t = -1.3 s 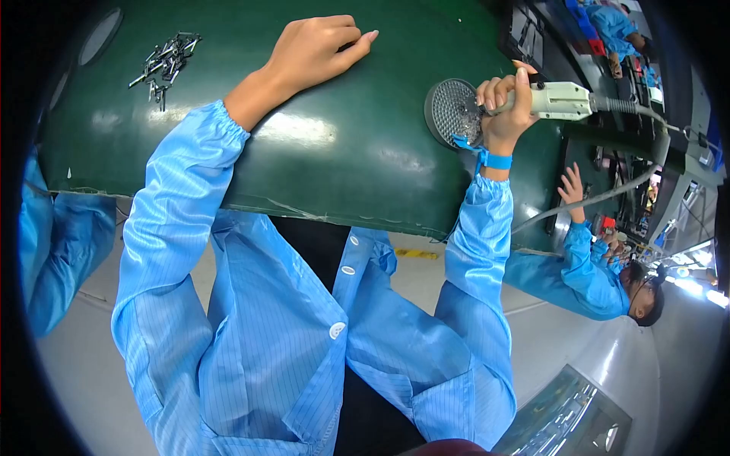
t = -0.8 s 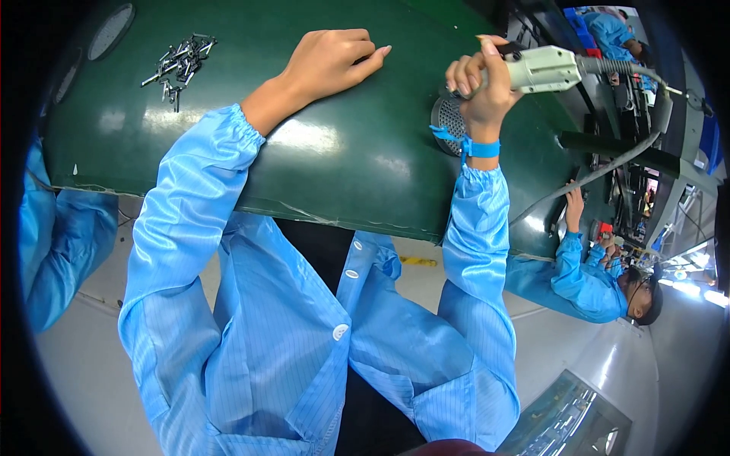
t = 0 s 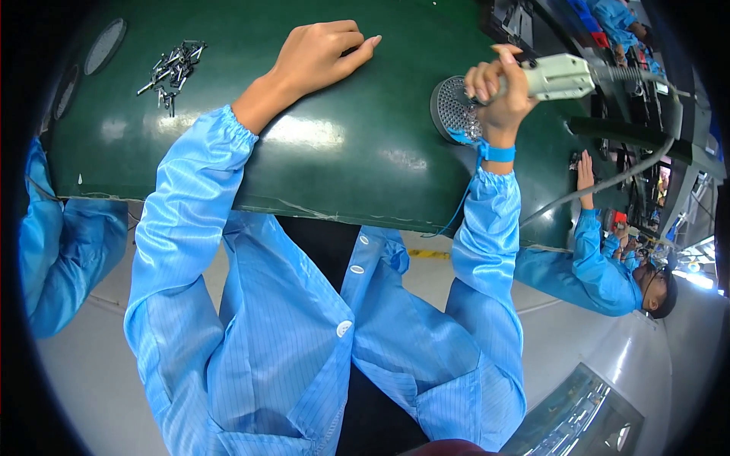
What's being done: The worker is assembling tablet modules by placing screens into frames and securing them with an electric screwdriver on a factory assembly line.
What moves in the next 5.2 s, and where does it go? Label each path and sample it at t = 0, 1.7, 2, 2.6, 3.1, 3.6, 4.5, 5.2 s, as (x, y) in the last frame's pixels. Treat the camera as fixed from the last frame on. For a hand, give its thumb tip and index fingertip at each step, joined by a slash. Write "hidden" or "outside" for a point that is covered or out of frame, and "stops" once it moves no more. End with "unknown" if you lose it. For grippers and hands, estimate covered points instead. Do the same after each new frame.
pale green electric screwdriver: (547, 79) (544, 91) (550, 94) (536, 97) (540, 94) (549, 98) stops
black tablet module with silver panels: hidden hidden hidden outside outside (347, 127) (346, 147) (346, 147)
small metal bracket: hidden hidden hidden hidden hidden hidden (218, 19) (324, 38)
left hand: (378, 44)/(357, 49) (380, 44)/(353, 52) (377, 35)/(356, 45) (470, 5)/outside outside (311, 139)/(282, 112) (208, 38)/(214, 24) (316, 40)/(319, 35)
right hand: (507, 54)/(491, 47) (508, 69)/(496, 60) (516, 69)/(505, 54) (493, 74)/(496, 66) (499, 70)/(502, 64) (519, 73)/(512, 60) (515, 71)/(510, 59) (513, 72)/(507, 60)

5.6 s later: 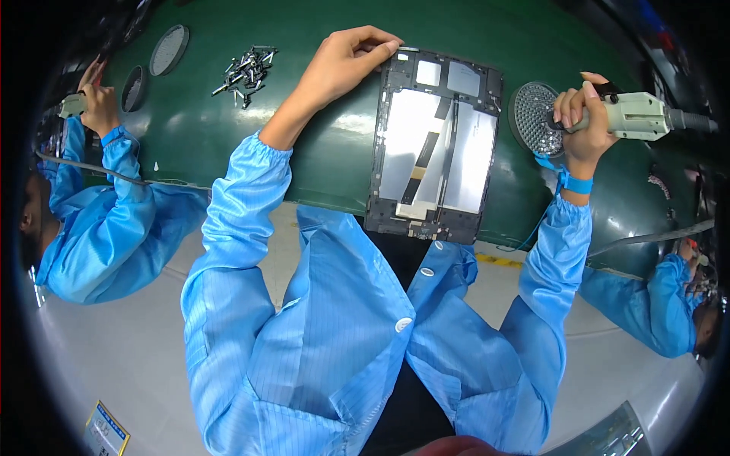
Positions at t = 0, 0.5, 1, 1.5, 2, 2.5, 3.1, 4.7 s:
pale green electric screwdriver: (625, 116) (531, 11) (503, 8) (500, 8) outside outside outside (640, 127)
small metal bracket: (406, 48) (425, 71) (417, 72) hidden hidden hidden hidden hidden
left hand: (395, 48)/(397, 41) (414, 68)/(418, 65) (411, 69)/(418, 65) (412, 66)/(417, 64) (409, 66)/(417, 65) (409, 67)/(418, 64) (403, 67)/(420, 62) outside
right hand: (588, 87)/(582, 73) outside outside outside/(428, 1) outside/(413, 8) outside/(421, 9) outside (612, 99)/(603, 85)

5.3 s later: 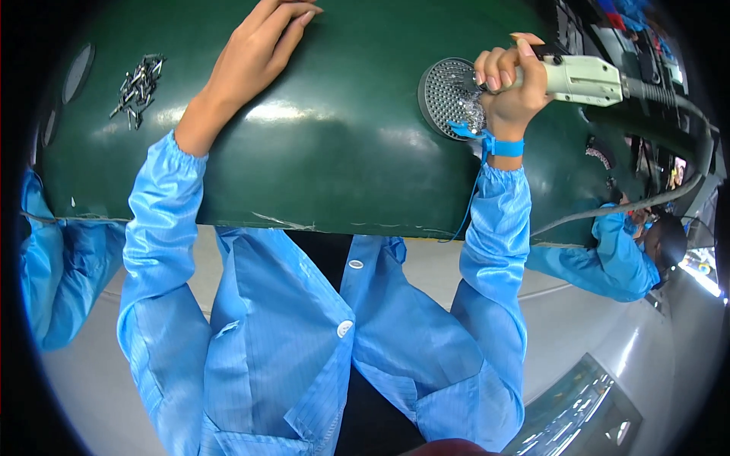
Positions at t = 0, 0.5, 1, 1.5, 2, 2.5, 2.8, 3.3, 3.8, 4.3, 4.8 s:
pale green electric screwdriver: (573, 80) (562, 74) (562, 76) (576, 79) (574, 87) (571, 86) (570, 87) (565, 80) (535, 68) (520, 56) (568, 80)
black tablet module with silver panels: hidden hidden hidden hidden (545, 6) (545, 6) (545, 6) (545, 6) outside outside (305, 77)
left hand: (312, 22)/(312, 12) (292, 4)/(300, 4) (298, 1)/(301, 5) outside/(295, 4) (313, 22)/(312, 48) (318, 40)/(311, 69) (316, 42)/(306, 72) outside/(346, 16) outside outside (293, 81)/(271, 67)
right hand: (526, 45)/(511, 36) (519, 44)/(499, 35) (519, 40)/(498, 41) (535, 43)/(513, 19) (530, 50)/(516, 32) (525, 48)/(511, 34) (523, 50)/(510, 34) (509, 44)/(504, 36) (494, 46)/(497, 36) (495, 46)/(497, 37) (526, 50)/(515, 36)

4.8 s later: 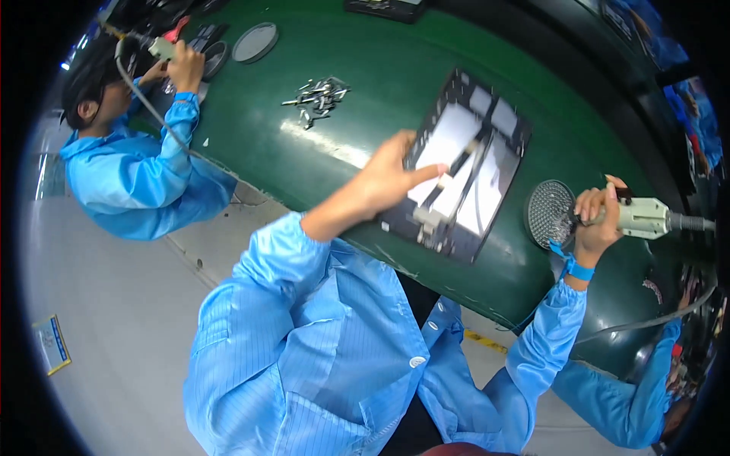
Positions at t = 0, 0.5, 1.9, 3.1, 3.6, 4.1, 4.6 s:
pale green electric screwdriver: (636, 217) (634, 215) (634, 216) (547, 116) (520, 94) (525, 94) (538, 101)
black tablet module with silver panels: (459, 165) (461, 242) stops
small metal bracket: hidden hidden (461, 123) (466, 149) hidden hidden hidden
left hand: (453, 166)/(435, 144) (316, 110)/(311, 105) (457, 122)/(457, 118) (459, 146)/(470, 144) (459, 146)/(467, 146) (461, 147)/(467, 146) (431, 297)/(448, 244)
right hand: (613, 188)/(607, 175) (612, 187)/(606, 173) (609, 186)/(603, 170) (509, 98)/(486, 93) (477, 82)/(471, 85) (479, 80)/(479, 97) (486, 87)/(483, 92)

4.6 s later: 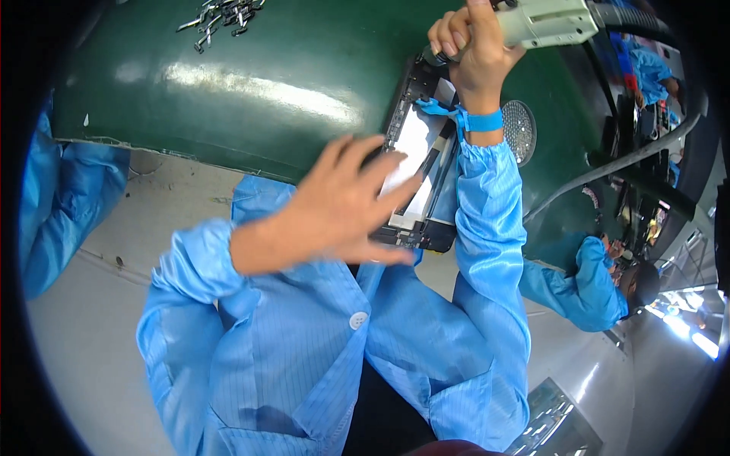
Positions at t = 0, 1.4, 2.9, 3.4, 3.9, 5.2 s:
pale green electric screwdriver: (536, 23) (606, 151) (595, 128) (594, 123) (598, 130) (597, 124)
left hand: (403, 227)/(414, 164) (487, 165)/(508, 152) (458, 78)/(444, 70) (458, 78)/(443, 71) outside (481, 58)/(478, 53)
right hand: outside (585, 122)/(580, 109) (573, 98)/(560, 87) (568, 93)/(555, 91) (576, 99)/(572, 81) (567, 94)/(563, 85)

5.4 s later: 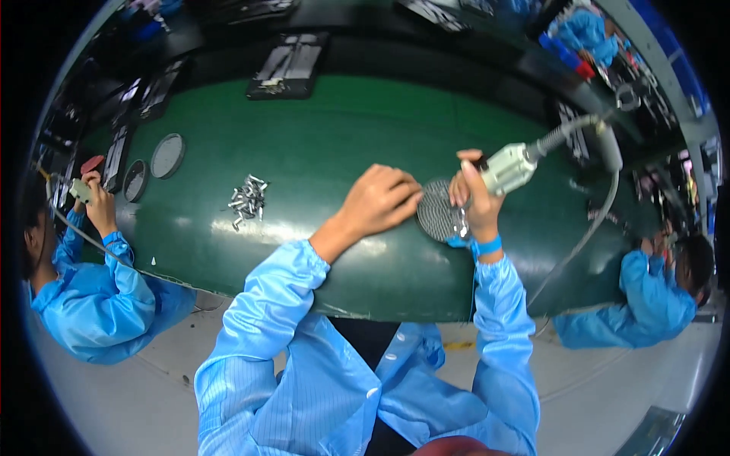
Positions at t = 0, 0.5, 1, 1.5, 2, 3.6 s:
pale green electric screwdriver: (505, 170) (503, 169) (503, 174) (494, 176) (495, 178) (469, 194)
left hand: (418, 195)/(412, 193) (415, 195)/(390, 212) (422, 206)/(395, 220) (411, 200)/(383, 214) (410, 197)/(380, 214) (411, 203)/(405, 183)
right hand: (463, 165)/(462, 157) (478, 163)/(472, 153) (477, 168)/(471, 160) (546, 178)/(466, 139) (540, 160)/(484, 121) (576, 260)/(576, 185)

